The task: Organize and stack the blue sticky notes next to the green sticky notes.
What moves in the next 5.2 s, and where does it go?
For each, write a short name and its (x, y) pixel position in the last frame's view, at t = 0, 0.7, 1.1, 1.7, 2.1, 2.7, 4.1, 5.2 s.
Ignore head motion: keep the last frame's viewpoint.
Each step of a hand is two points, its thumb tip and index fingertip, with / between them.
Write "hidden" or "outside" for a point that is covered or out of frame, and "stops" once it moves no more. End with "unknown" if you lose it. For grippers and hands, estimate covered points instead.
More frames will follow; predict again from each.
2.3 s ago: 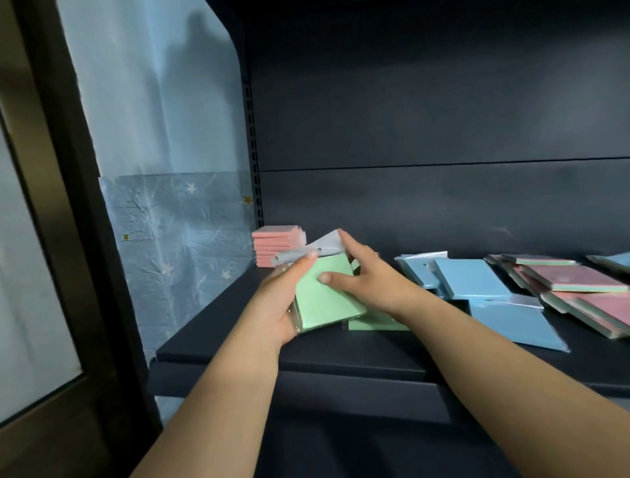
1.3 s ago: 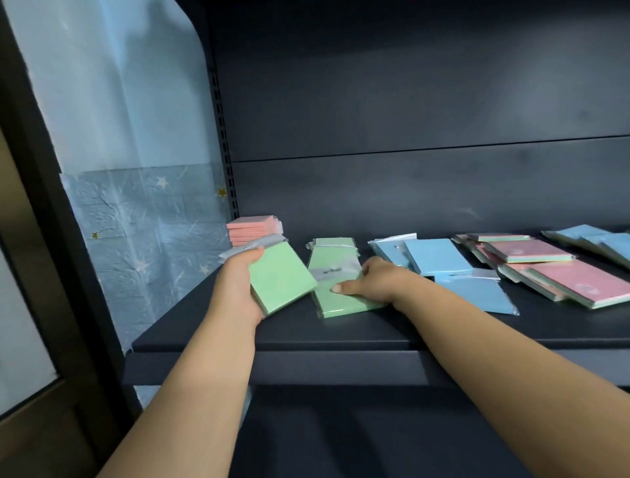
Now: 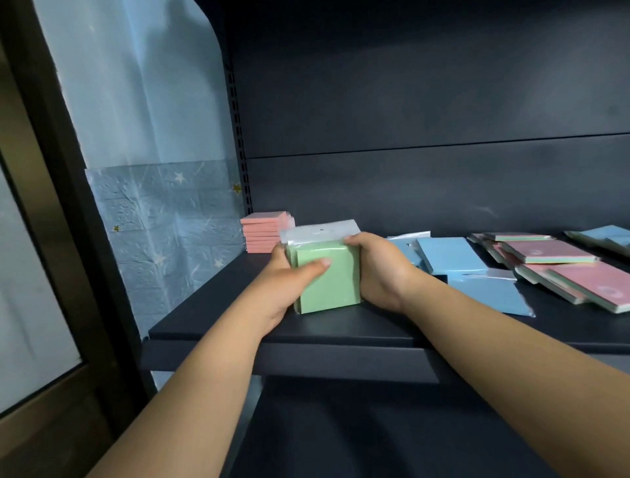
stack of green sticky note packs: (325, 274) (288, 262) (288, 265) (274, 268) (285, 271) (299, 270) (287, 256) (279, 257)
green sticky note pack: (344, 256) (344, 256) (342, 255) (309, 241) (287, 260) (300, 271) hidden hidden
left hand: (331, 258)/(310, 235) (287, 235)/(288, 236) (285, 239)/(287, 234) (264, 218)/(279, 239) (285, 228)/(295, 235) (298, 239)/(293, 227) (285, 230)/(288, 228) (275, 221)/(281, 233)
right hand: (338, 238)/(313, 243) (354, 241)/(366, 253) (330, 246)/(356, 246) (296, 241)/(295, 213) (270, 258)/(286, 222) (290, 232)/(287, 235) (331, 239)/(362, 234) (320, 221)/(324, 226)

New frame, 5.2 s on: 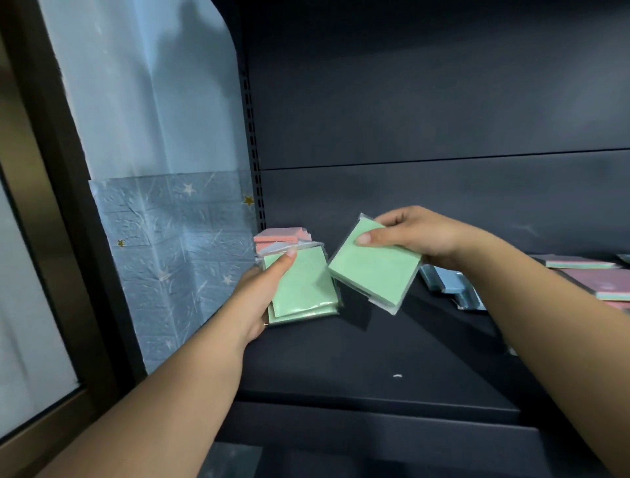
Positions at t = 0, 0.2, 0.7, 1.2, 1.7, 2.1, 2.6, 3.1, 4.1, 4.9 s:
stack of green sticky note packs: (300, 284) (299, 288) (298, 297) (292, 288) (294, 293) (311, 281) (315, 294) (316, 289) (301, 262) (299, 263)
green sticky note pack: (375, 263) (356, 285) (335, 268) (313, 250) (321, 259) (323, 281) (316, 297) (316, 292) hidden hidden
green sticky note pack: hidden hidden hidden hidden hidden hidden (377, 263) (377, 263) (377, 263) (360, 231)
left hand: (296, 244)/(301, 256) (305, 248)/(314, 261) (312, 260)/(315, 262) (292, 247)/(294, 257) (280, 234)/(303, 262) (313, 258)/(302, 241) (323, 273)/(312, 254) (326, 251)/(313, 242) (298, 251)/(296, 247) (295, 249)/(291, 248)
right hand: (351, 247)/(355, 252) (326, 231)/(342, 255) (340, 209)/(348, 241) (342, 255)/(350, 252) (344, 245)/(353, 238) (330, 244)/(315, 252) (325, 250)/(313, 254) (331, 237)/(298, 253) (367, 230)/(378, 242) (360, 241)/(358, 218)

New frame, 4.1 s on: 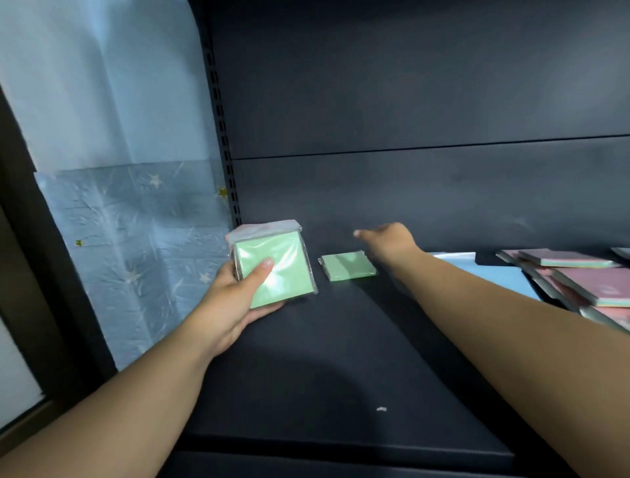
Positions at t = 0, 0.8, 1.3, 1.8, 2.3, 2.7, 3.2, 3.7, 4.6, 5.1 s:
stack of green sticky note packs: (275, 267) (271, 269) (261, 277) (311, 286) (309, 296) (321, 259) (324, 256) (325, 253) (326, 251) (322, 250)
green sticky note pack: (348, 265) (338, 234) (294, 258) (313, 294) hidden hidden hidden hidden hidden hidden
left hand: (270, 256)/(269, 249) (267, 253)/(264, 251) (273, 247)/(280, 247) (315, 295)/(289, 248) (308, 297)/(308, 266) (317, 245)/(312, 236) (313, 238)/(320, 243) (306, 241)/(309, 244) (315, 269)/(309, 255) (312, 259)/(304, 254)
right hand: (350, 227)/(362, 240) (341, 242)/(339, 216) (293, 263)/(291, 230) (319, 276)/(306, 261) (314, 287)/(304, 278) (323, 231)/(325, 252) (333, 230)/(326, 243) (328, 248)/(331, 250) (337, 269)/(343, 255) (333, 265)/(337, 249)

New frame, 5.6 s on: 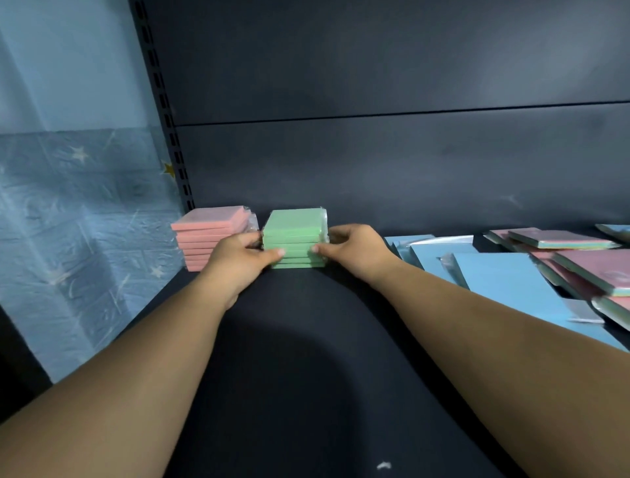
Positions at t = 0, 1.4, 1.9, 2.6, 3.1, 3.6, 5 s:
stack of green sticky note packs: (294, 238) (323, 242) stops
stack of blue sticky note packs: (507, 283) (495, 284) (506, 301) (460, 362) (454, 359) (462, 356) (430, 328)
blue sticky note pack: (595, 331) (595, 331) (595, 331) (531, 342) (580, 346) (616, 337) (461, 345)
left hand: (282, 250)/(276, 237) (488, 257)/(485, 298) (492, 221)/(485, 228) (442, 288)/(449, 303) (430, 279)/(441, 301) (412, 247)/(460, 295) (457, 344)/(422, 276)
right hand: (310, 249)/(318, 239) (498, 263)/(513, 265) (555, 254)/(537, 241) (539, 294)/(538, 265) (553, 261)/(579, 284) (542, 205)/(578, 232) (455, 252)/(429, 277)

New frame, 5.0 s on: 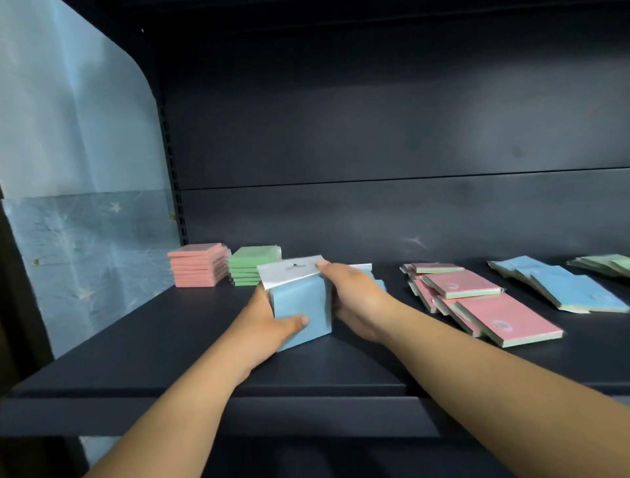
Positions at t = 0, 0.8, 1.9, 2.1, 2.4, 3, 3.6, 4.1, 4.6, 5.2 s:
stack of blue sticky note packs: (300, 309) (277, 305) (263, 315) (282, 311) (302, 306) (294, 308) (285, 309) (277, 305) (278, 316) (255, 307)
blue sticky note pack: hidden (344, 278) (282, 292) (300, 308) (307, 310) hidden hidden hidden hidden hidden
blue sticky note pack: hidden (362, 298) (362, 298) (362, 298) (362, 298) (362, 298) (359, 284) (342, 280) (327, 315) (296, 283)
left hand: (309, 315)/(295, 276) (286, 301)/(269, 274) (267, 278)/(270, 272) (289, 297)/(275, 269) (304, 303)/(289, 260) (301, 302)/(280, 274) (291, 297)/(272, 275) (280, 289)/(265, 270) (311, 299)/(286, 276) (272, 277)/(263, 268)
right hand: (313, 263)/(298, 277) (345, 280)/(372, 282) (290, 296)/(277, 282) (295, 259)/(285, 267) (296, 255)/(294, 258) (345, 248)/(354, 265) (358, 271)/(357, 267) (350, 231)/(343, 260) (302, 227)/(319, 269) (322, 284)/(327, 277)

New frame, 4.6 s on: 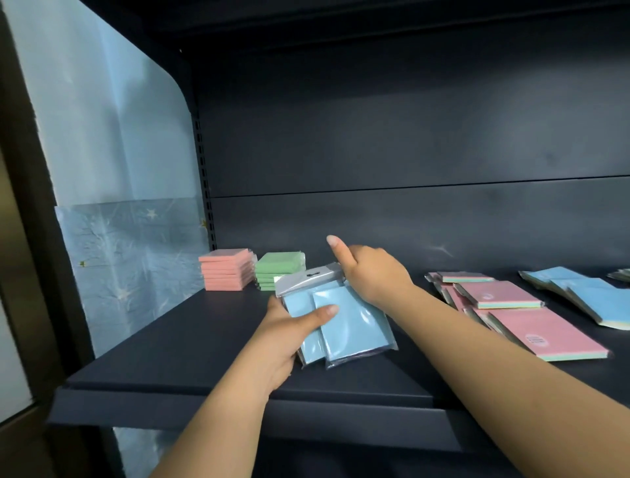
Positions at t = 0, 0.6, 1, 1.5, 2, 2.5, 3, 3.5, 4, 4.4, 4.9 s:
stack of blue sticky note packs: (304, 321) (283, 312) (300, 321) (328, 315) (341, 323) (310, 298) (308, 301) (306, 295) (319, 309) (321, 303) (317, 303)
blue sticky note pack: (352, 322) (323, 290) (334, 281) (338, 309) (344, 326) hidden hidden hidden hidden hidden hidden
blue sticky note pack: hidden hidden hidden hidden hidden (364, 288) (372, 278) (358, 297) (332, 291) (326, 304) (320, 304)
left hand: (337, 306)/(312, 282) (299, 284)/(290, 274) (290, 269)/(297, 274) (329, 292)/(313, 270) (353, 321)/(327, 286) (318, 295)/(312, 275) (315, 294)/(304, 272) (315, 283)/(321, 272) (330, 304)/(326, 274) (331, 311)/(317, 269) (327, 308)/(312, 273)
right hand: (329, 235)/(345, 276) (348, 292)/(353, 285) (349, 252)/(346, 252) (343, 270)/(327, 276) (352, 283)/(332, 288) (377, 274)/(396, 284) (374, 275)/(387, 252) (347, 284)/(350, 274) (315, 265)/(323, 248) (319, 266)/(315, 264) (316, 249)/(313, 272)

